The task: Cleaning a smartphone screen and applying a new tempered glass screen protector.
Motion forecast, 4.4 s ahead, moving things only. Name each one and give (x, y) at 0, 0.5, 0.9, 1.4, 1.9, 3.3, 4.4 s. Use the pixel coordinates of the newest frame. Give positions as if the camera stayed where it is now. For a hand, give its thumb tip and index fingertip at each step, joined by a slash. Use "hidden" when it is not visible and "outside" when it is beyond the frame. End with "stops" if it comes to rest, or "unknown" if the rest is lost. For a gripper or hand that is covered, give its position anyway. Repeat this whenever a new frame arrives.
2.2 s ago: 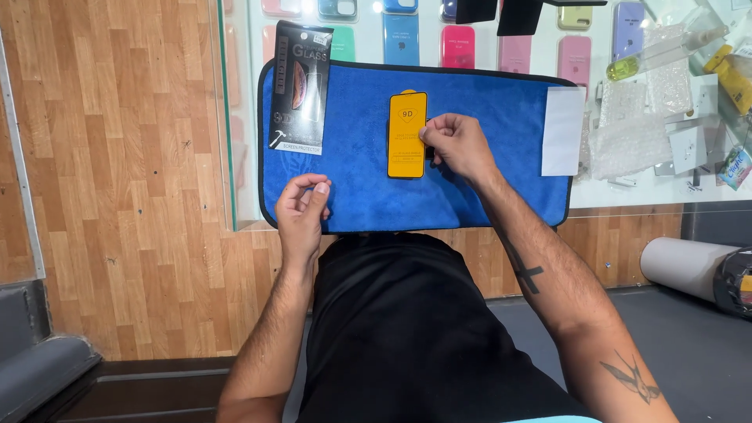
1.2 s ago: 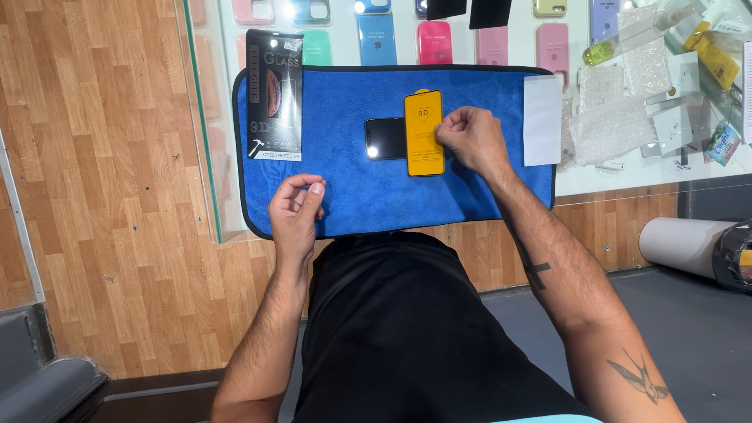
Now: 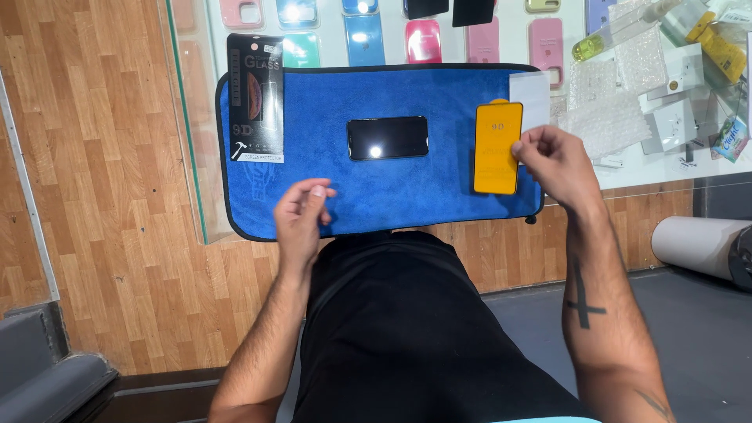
black-rimmed glass screen protector: (497, 149) (549, 227) (556, 272) (460, 260) (408, 255) (369, 250) (447, 185)
yellow 9D backing film: (497, 148) (545, 226) (551, 271) (454, 261) (405, 254) (372, 238) (386, 227)
left hand: (320, 186)/(326, 181) (536, 226)/(531, 224) (538, 210)/(533, 210) (427, 241)/(429, 237) (366, 251)/(366, 241) (316, 243)/(328, 236) (342, 256)/(350, 256)
right hand: (514, 146)/(514, 149) (563, 223)/(565, 230) (576, 271)/(565, 263) (466, 245)/(462, 242) (424, 271)/(413, 235) (387, 273)/(404, 215) (443, 259)/(468, 186)

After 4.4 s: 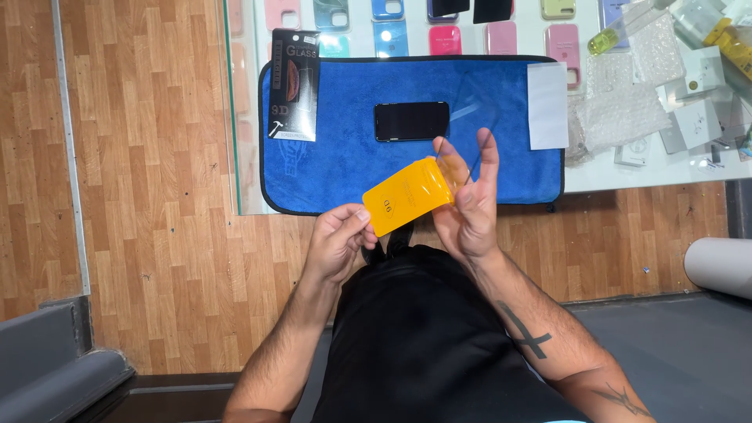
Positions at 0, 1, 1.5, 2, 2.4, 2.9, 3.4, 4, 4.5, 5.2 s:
black-rimmed glass screen protector: (466, 127) (486, 146) (417, 185) (413, 183) (419, 139) (413, 109) (412, 112) (418, 111) (416, 110) (412, 112)
yellow 9D backing film: (407, 196) (290, 139) stops
left hand: (366, 212)/(373, 214) (264, 188)/(272, 185) (391, 215)/(380, 139) (383, 205)/(364, 127) (391, 164)/(368, 87) (392, 131)/(381, 68) (387, 131)/(372, 68) (391, 136)/(378, 77) (389, 137)/(380, 78) (384, 136)/(378, 82)
right hand: (463, 193)/(487, 134) (480, 194)/(516, 135) (429, 210)/(454, 154) (430, 206)/(451, 152) (451, 165)/(482, 93) (441, 129)/(467, 63) (446, 134)/(466, 75) stops

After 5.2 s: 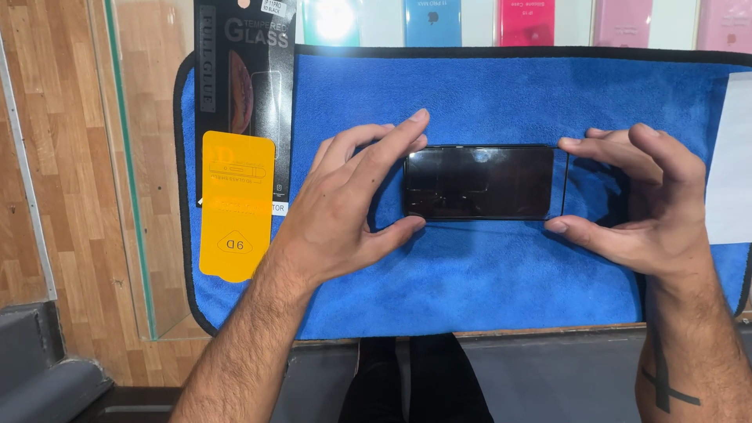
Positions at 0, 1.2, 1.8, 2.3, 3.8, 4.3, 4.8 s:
black-rimmed glass screen protector: (484, 183) (482, 176) (482, 171) (482, 171) (482, 164) (480, 155) (478, 151)
left hand: (418, 222)/(416, 121) (400, 210)/(403, 144) (403, 199)/(398, 160) (408, 195)/(399, 160) (415, 182)/(408, 161) (413, 171)/(406, 153) (410, 165)/(405, 146)
right hand: (548, 230)/(636, 130) (548, 225)/(628, 121) (546, 223)/(629, 116) (547, 226)/(623, 118) (545, 222)/(614, 118) (543, 217)/(614, 113) (546, 214)/(615, 109)

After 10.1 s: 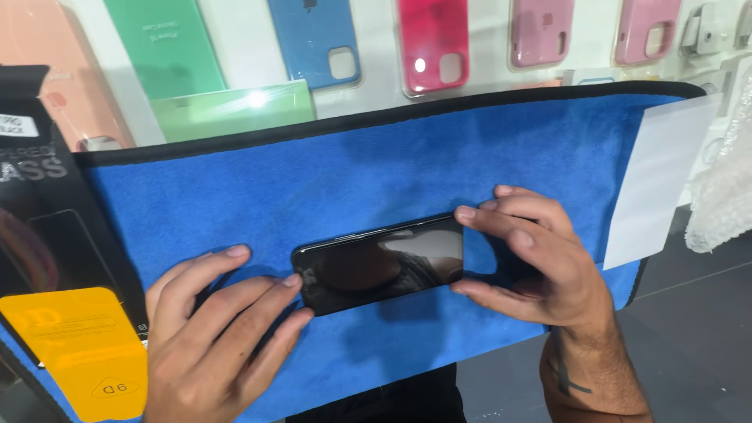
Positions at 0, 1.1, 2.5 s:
right hand: (455, 288)/(513, 232) (462, 277)/(523, 232) (535, 226)/(612, 183)

